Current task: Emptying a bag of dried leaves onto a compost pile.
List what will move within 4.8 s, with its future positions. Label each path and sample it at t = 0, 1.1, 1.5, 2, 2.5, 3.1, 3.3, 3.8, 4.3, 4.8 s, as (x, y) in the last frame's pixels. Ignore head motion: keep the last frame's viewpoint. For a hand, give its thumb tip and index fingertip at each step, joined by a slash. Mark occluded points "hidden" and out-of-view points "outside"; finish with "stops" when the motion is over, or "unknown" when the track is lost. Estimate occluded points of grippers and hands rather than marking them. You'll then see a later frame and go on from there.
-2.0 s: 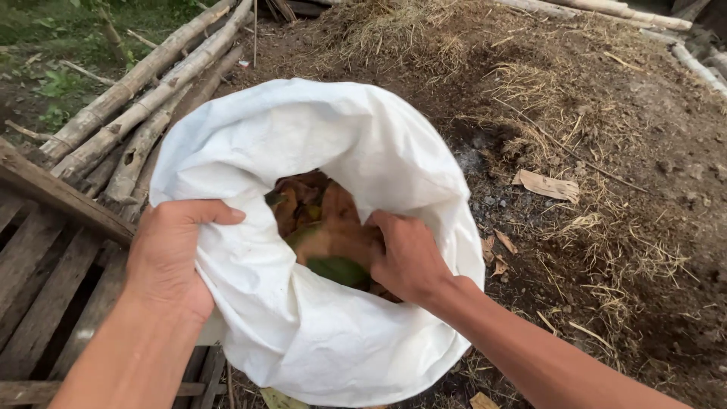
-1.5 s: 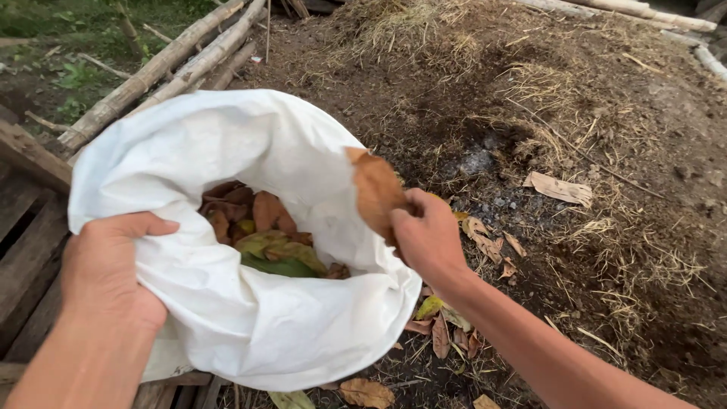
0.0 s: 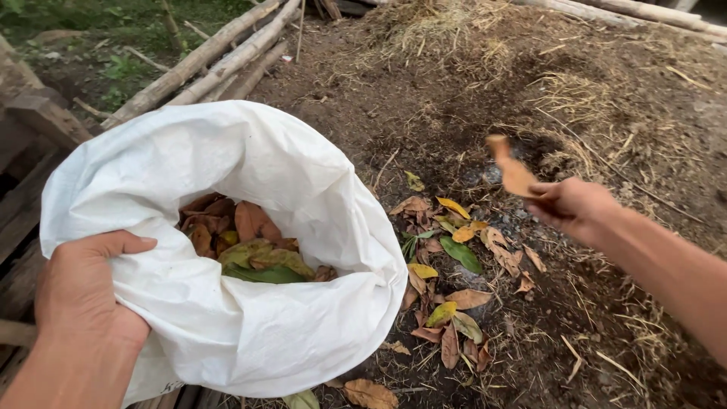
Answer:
white woven sack: (224, 250) (210, 256) (235, 247) (295, 237) (271, 246) (252, 245) (255, 249) (248, 246) stops
long curled green leaf: hidden hidden hidden hidden (308, 248) (344, 252) (361, 270) (385, 221) (420, 205) (427, 199)
broad green leaf: (264, 274) (253, 277) (266, 269) (284, 261) (276, 264) (266, 250) (273, 265) (296, 227) (333, 214) (343, 207)
left hand: (147, 236)/(125, 207) (132, 249)/(101, 218) (155, 234)/(129, 203) (178, 215)/(188, 174) (167, 233)/(169, 195) (157, 229)/(157, 199) (156, 233)/(157, 203) (145, 230)/(146, 198) (148, 228)/(148, 203) (148, 231)/(147, 208)
right hand: (539, 189)/(530, 193) (576, 196)/(583, 199) (436, 158)/(427, 152) (322, 273)/(312, 249) (330, 251)/(327, 242) (340, 238)/(323, 223) (355, 250)/(343, 237) (372, 200)/(364, 209) (401, 176)/(393, 192) (409, 169)/(403, 178)

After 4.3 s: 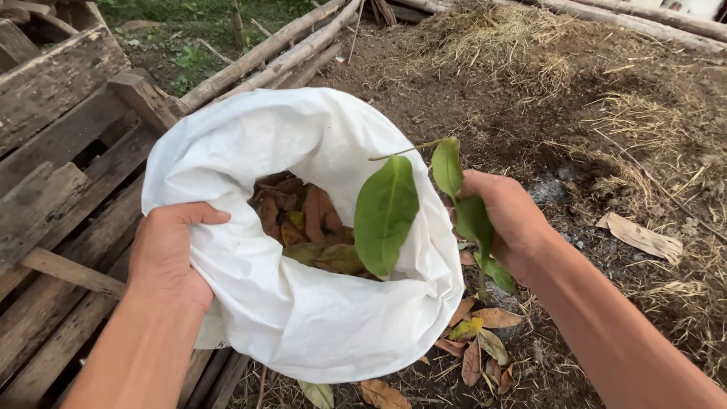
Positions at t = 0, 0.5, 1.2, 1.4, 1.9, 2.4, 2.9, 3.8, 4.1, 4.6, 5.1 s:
white woven sack: (304, 235) (302, 239) (295, 246) (295, 248) (360, 243) (403, 229) (378, 238) (383, 259) (356, 248) (249, 275) (313, 277)
long curled green leaf: (473, 216) (479, 211) (566, 169) (578, 176) (502, 171) (417, 173) (384, 153) (456, 156) (546, 166) (592, 211) (505, 216)
broad green leaf: (385, 216) (394, 211) (481, 181) (495, 179) (371, 259) (384, 193) (364, 211) (384, 215) (311, 212) (246, 252) (299, 263)
left hand: (219, 211)/(217, 189) (219, 214)/(216, 193) (214, 222)/(212, 199) (215, 224)/(209, 201) (317, 180)/(301, 150) (358, 164)/(321, 118) (350, 142)/(330, 107) (324, 169)/(312, 146) (253, 215)/(245, 207) (181, 236)/(154, 229) (244, 243)/(225, 229)
right hand: (456, 186)/(446, 200) (464, 180)/(457, 188) (558, 153)/(546, 153) (571, 157)/(558, 157) (454, 143)/(442, 172) (394, 144)/(388, 157) (374, 128)/(354, 130) (428, 142)/(415, 153) (512, 131)/(494, 142) (592, 190)/(582, 185) (529, 207)/(521, 202)

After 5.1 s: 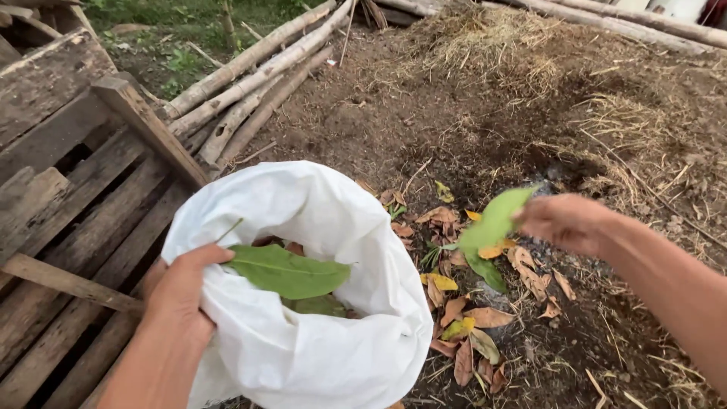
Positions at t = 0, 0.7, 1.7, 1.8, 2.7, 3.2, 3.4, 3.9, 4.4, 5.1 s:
white woven sack: (301, 286) (335, 311) (277, 286) (270, 288) (275, 288) (320, 260) (373, 248) (352, 275) (306, 273) (287, 281)
long curled green leaf: (495, 222) hidden (424, 350) stops
broad green leaf: (287, 272) (330, 297) (485, 186) (481, 196) (456, 279) stops
wrinkled pale green leaf: hidden hidden (290, 302) (285, 302) (291, 298) (328, 272) (376, 289) (353, 273) (419, 249) (515, 184)
left hand: (230, 254)/(211, 239) (285, 267)/(266, 245) (211, 240)/(194, 229) (200, 240)/(184, 231) (200, 234)/(188, 223) (237, 197)/(243, 177) (261, 176)/(281, 168) (268, 206)/(283, 190) (224, 211)/(227, 196) (202, 219)/(208, 200)
right hand: (519, 212)/(511, 207) (380, 281)/(371, 265) (490, 170)/(481, 174) (485, 180)/(479, 181) (514, 161)/(511, 158) (335, 245)/(321, 229) (335, 266)/(324, 232) (370, 255)/(351, 253) (436, 217)/(431, 215) (560, 168)/(551, 169)

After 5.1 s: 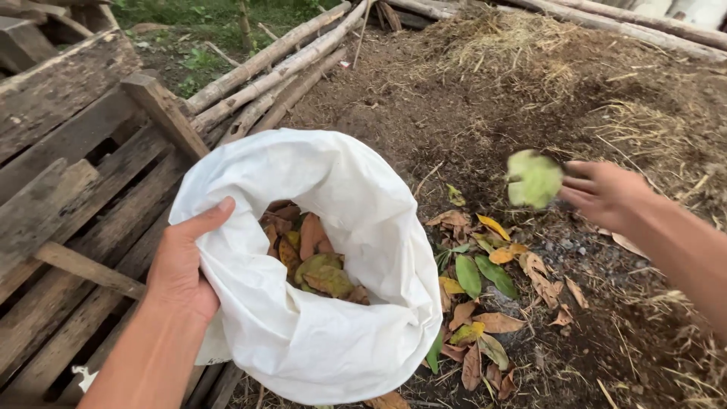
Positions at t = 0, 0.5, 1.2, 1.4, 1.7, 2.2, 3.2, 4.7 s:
white woven sack: (307, 267) (290, 270) (331, 252) (375, 236) (411, 227) (380, 237) (297, 260) (289, 262)
wrinkled pale green leaf: (533, 180) (418, 250) hidden hidden hidden hidden hidden hidden
narrow brown dried leaf: hidden hidden hidden hidden hidden (363, 226) (498, 215) hidden
mottled yellow-brown leaf: (327, 279) (312, 285) (345, 268) hidden hidden hidden (335, 273) (328, 276)
large tan dried leaf: (312, 235) (299, 241) (332, 221) hidden hidden hidden (310, 238) (304, 238)
left hand: (230, 202)/(234, 187) (213, 212)/(215, 202) (256, 186)/(255, 172) (275, 169)/(283, 154) (298, 161)/(320, 150) (288, 167)/(293, 158) (199, 200)/(198, 190) (196, 205)/(195, 193)
right hand: (577, 168)/(568, 169) (576, 219)/(572, 218) (375, 227)/(365, 220) (361, 246)/(354, 208) (359, 247)/(366, 232) (369, 235)/(360, 224) (524, 217)/(524, 216) (564, 159)/(567, 154)

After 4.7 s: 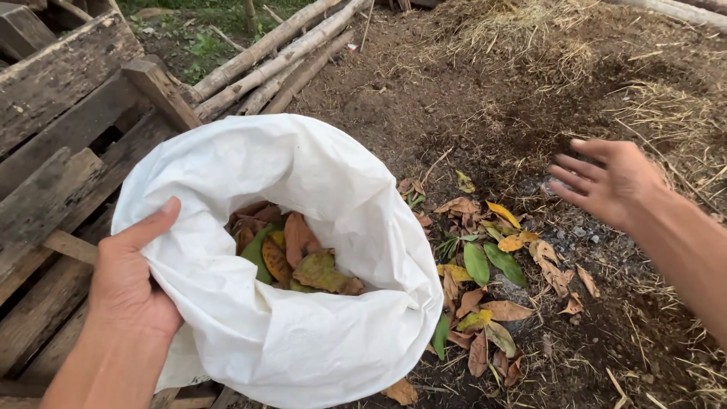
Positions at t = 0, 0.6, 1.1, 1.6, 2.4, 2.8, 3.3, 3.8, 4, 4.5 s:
white woven sack: (282, 261) (353, 253) (359, 270) (321, 256) (312, 260) (302, 250) (290, 266) (314, 266) (342, 261) (361, 260)
mottled yellow-brown leaf: (325, 274) (369, 268) (374, 284) (404, 208) (476, 191) (490, 179) (522, 202) hidden hidden hidden
large tan dried leaf: (298, 236) (352, 225) (362, 246) (327, 229) (320, 234) (315, 227) (308, 237) (323, 236) (342, 227) (359, 234)
oval yellow-green leaf: hidden hidden hidden (329, 268) (325, 269) (323, 261) (314, 273) (325, 273) (342, 268) (352, 271)
left hand: (178, 204)/(180, 190) (256, 183)/(269, 171) (259, 193)/(278, 180) (219, 183)/(229, 168) (208, 191)/(216, 173) (191, 195)/(199, 179) (185, 211)/(193, 194) (219, 204)/(220, 190) (241, 194)/(251, 178) (249, 192)/(272, 179)
right hand: (577, 148)/(579, 143) (370, 281)/(356, 251) (400, 300)/(399, 303) (413, 213)/(397, 206) (487, 189)/(476, 185) (508, 177)/(495, 174) (629, 137)/(636, 144) (459, 195)/(446, 188) (373, 273)/(358, 252) (367, 307)/(387, 242)

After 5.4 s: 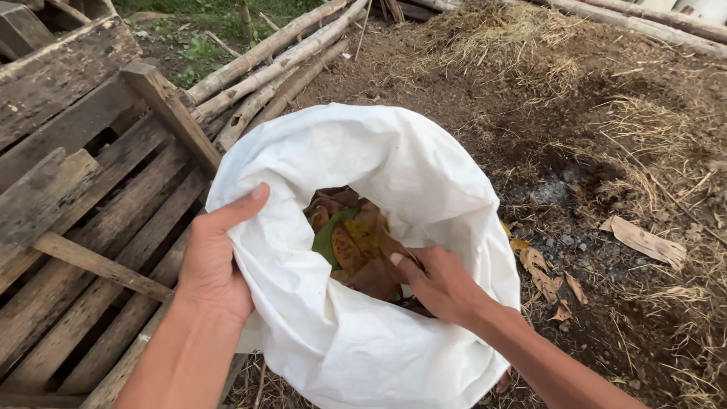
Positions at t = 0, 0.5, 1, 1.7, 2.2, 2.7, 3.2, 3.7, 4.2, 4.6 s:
white woven sack: (366, 258) (343, 255) (342, 253) (336, 249) (331, 250) (328, 255) (330, 253) (336, 254) (354, 256) (365, 252)
large tan dried leaf: (395, 248) (424, 225) (422, 237) (476, 194) (550, 159) (581, 148) (620, 134) (596, 330) stops
oval yellow-green leaf: (406, 232) (421, 218) (406, 259) (387, 261) (383, 262) (379, 267) (382, 264) (387, 266) (403, 270) (411, 269)
left hand: (264, 190)/(274, 176) (249, 185)/(256, 171) (246, 186)/(251, 170) (236, 184)/(241, 170) (234, 188)/(232, 179) (234, 189)/(235, 178) (233, 190)/(235, 181) (241, 189)/(244, 178) (257, 186)/(261, 177) (275, 182)/(279, 170)
right hand: (397, 259)/(400, 266) (455, 220)/(440, 215) (447, 243)/(440, 229) (519, 193)/(505, 187) (575, 169)/(572, 173) (605, 149)/(599, 155) (646, 121)/(646, 112) (579, 182)/(595, 163) (521, 216)/(538, 207) (440, 233)/(435, 214)

